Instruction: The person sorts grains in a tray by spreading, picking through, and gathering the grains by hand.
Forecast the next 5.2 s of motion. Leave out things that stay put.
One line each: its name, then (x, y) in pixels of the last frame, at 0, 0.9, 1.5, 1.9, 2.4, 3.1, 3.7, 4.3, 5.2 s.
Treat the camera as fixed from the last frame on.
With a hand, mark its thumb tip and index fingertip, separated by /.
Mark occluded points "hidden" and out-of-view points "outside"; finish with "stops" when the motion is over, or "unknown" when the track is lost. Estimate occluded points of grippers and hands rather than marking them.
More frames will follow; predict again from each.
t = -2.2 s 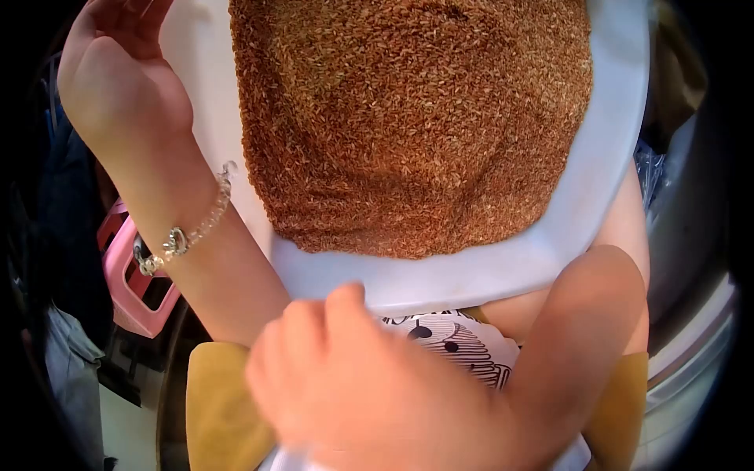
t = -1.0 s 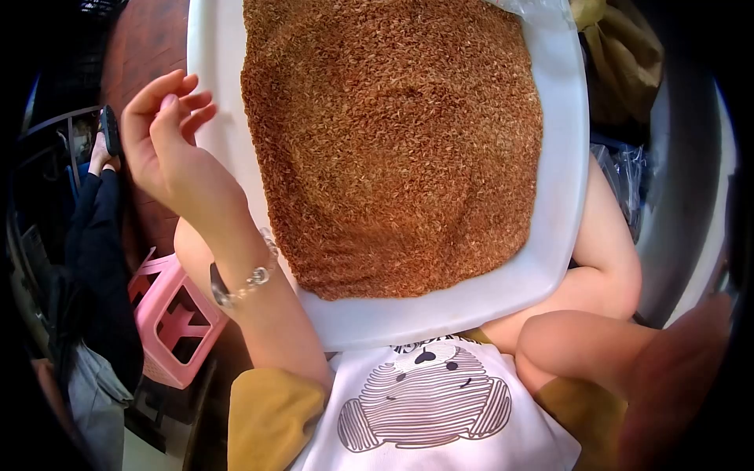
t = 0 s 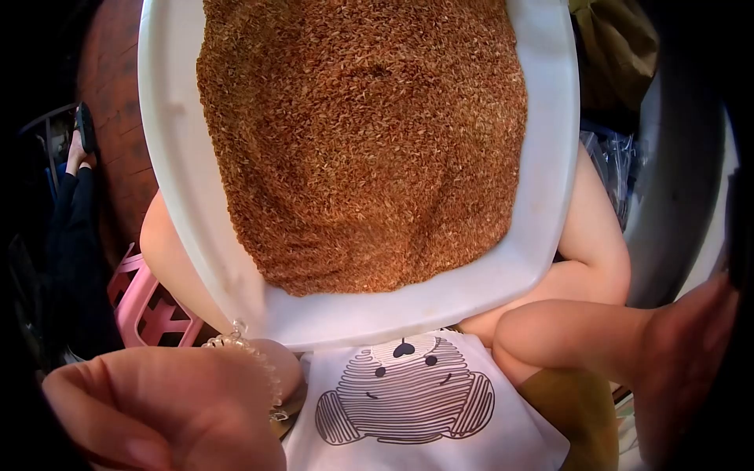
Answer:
reddish-brown rice grains: (363, 132) (372, 137) (382, 122) (380, 123) (364, 121) (364, 131) (365, 153) (406, 163) (373, 161)

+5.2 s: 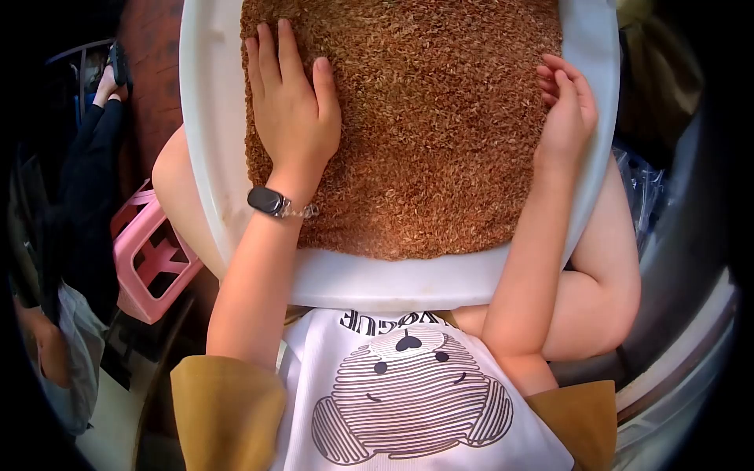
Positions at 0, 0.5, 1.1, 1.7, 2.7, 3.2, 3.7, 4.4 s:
reddish-brown rice grains: (401, 118) (391, 148) (398, 169) (406, 161) (407, 92) (392, 81) (393, 40) (395, 88)
left hand: (327, 61)/(286, 23) (330, 50)/(314, 2) (324, 51)/(316, 11) (345, 45)/outside (365, 66)/(391, 52) (348, 145)/(386, 129) (278, 5)/outside (277, 142)/(266, 102)
right hand: (558, 70)/(543, 58) (517, 67)/(519, 54) (492, 66)/(508, 43) (493, 70)/(497, 37) (486, 70)/(456, 43) (463, 143)/(424, 120) (528, 24)/outside (499, 143)/(509, 109)

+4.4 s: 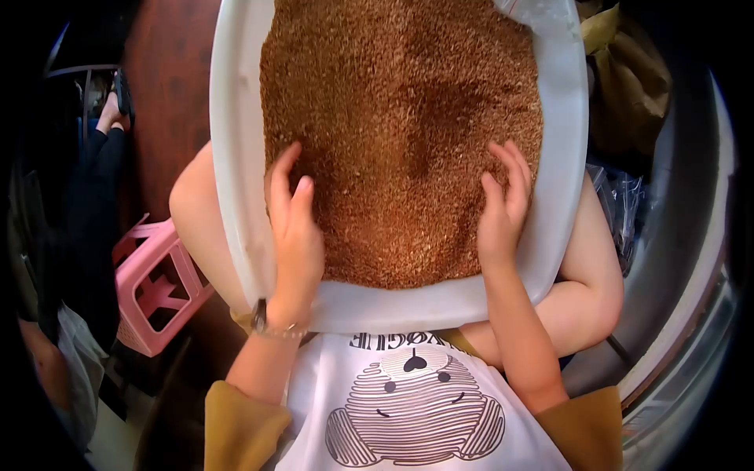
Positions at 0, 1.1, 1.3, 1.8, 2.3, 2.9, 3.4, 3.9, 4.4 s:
reddish-brown rice grains: (401, 135) (412, 120) (420, 120) (402, 143) (398, 155) (401, 134) (399, 131) (404, 115) (404, 118)
left hand: (305, 181)/(289, 145) (341, 141)/(371, 115) (284, 121)/(318, 75) (356, 26)/outside (399, 17)/outside (376, 121)/(376, 79) (361, 137)/(384, 95) (368, 131)/(383, 95) (385, 135)/(387, 94)
right hand: (487, 176)/(494, 146) (459, 122)/(432, 102) (519, 111)/(500, 72) (460, 19)/(457, 2) (383, 3)/outside (382, 126)/(403, 74) (411, 126)/(401, 96) (410, 127)/(401, 97) (406, 123)/(401, 94)

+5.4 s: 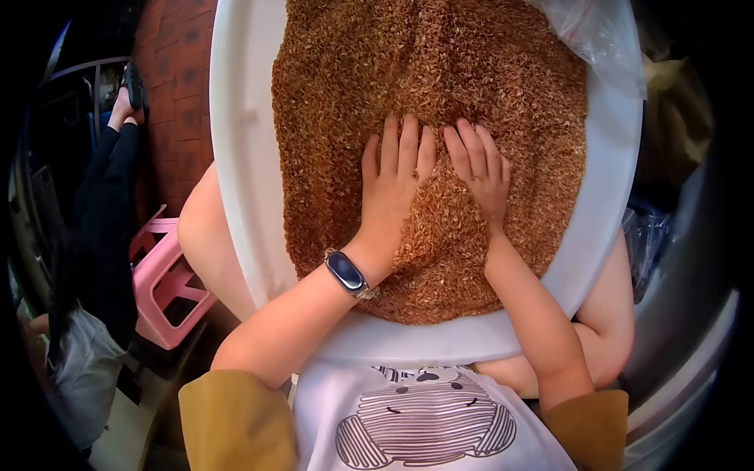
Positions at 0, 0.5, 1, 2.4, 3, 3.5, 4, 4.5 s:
reddish-brown rice grains: (426, 151) (435, 134) (442, 133) (409, 132) (429, 118) (433, 130) (445, 141) (418, 151)
left hand: (435, 177)/(423, 125) (392, 190)/(400, 143) (387, 24)/outside (224, 12)/outside (233, 21)/(267, 8) (208, 20)/(244, 3) (223, 21)/outside (281, 23)/(310, 13)
right hand: (450, 150)/(445, 125) (470, 192)/(450, 140) (501, 123)/(495, 123) outside (262, 12)/outside outside outside (567, 16)/outside

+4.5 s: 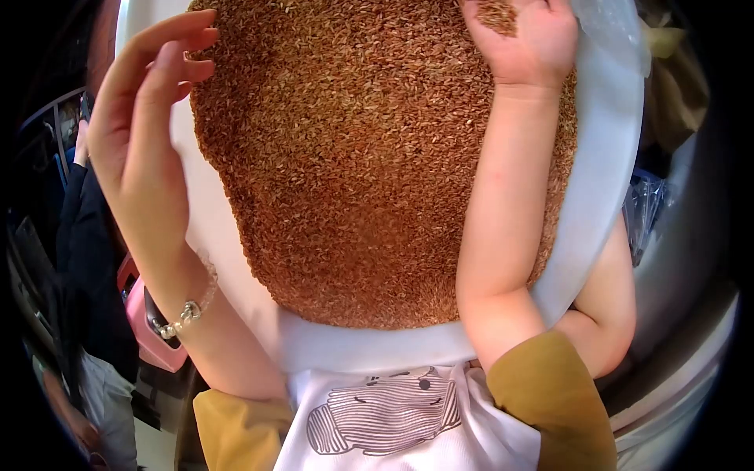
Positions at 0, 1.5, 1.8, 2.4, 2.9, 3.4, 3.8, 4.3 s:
reddish-brown rice grains: (377, 147) (387, 150) (403, 142) (400, 145) (382, 142) (383, 149) (388, 147) (393, 148)
left hand: (158, 52)/(200, 22) (183, 43)/(223, 16) (155, 35)/(206, 8) (165, 32)/(212, 11) (207, 43)/(229, 23) (204, 46)/(231, 24) (204, 41)/(234, 16) (206, 31)/(236, 16)

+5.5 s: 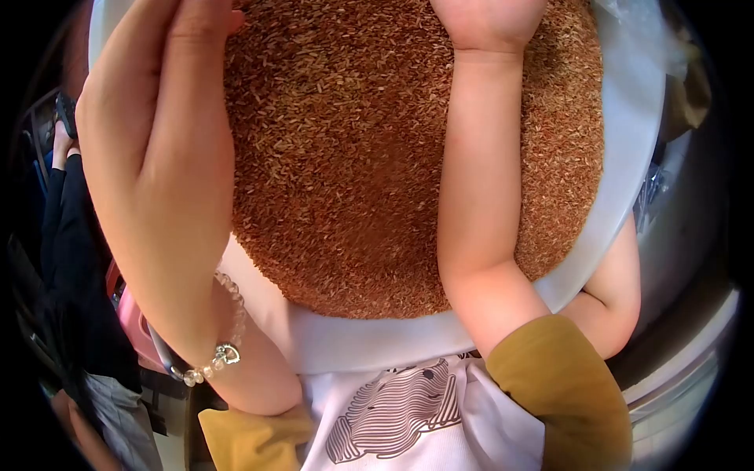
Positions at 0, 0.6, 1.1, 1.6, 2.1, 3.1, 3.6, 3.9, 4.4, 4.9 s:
reddish-brown rice grains: (389, 139) (385, 169) (385, 169) (385, 169) (385, 169) (385, 169) (407, 193) (407, 192) (406, 187) (399, 141)
left hand: (189, 6)/outside (237, 20)/outside (243, 53)/(257, 13) outside outside (416, 372)/(410, 341) (422, 368)/(412, 330) (427, 367)/(413, 327) (427, 364)/(417, 321) (410, 333)/(410, 295)

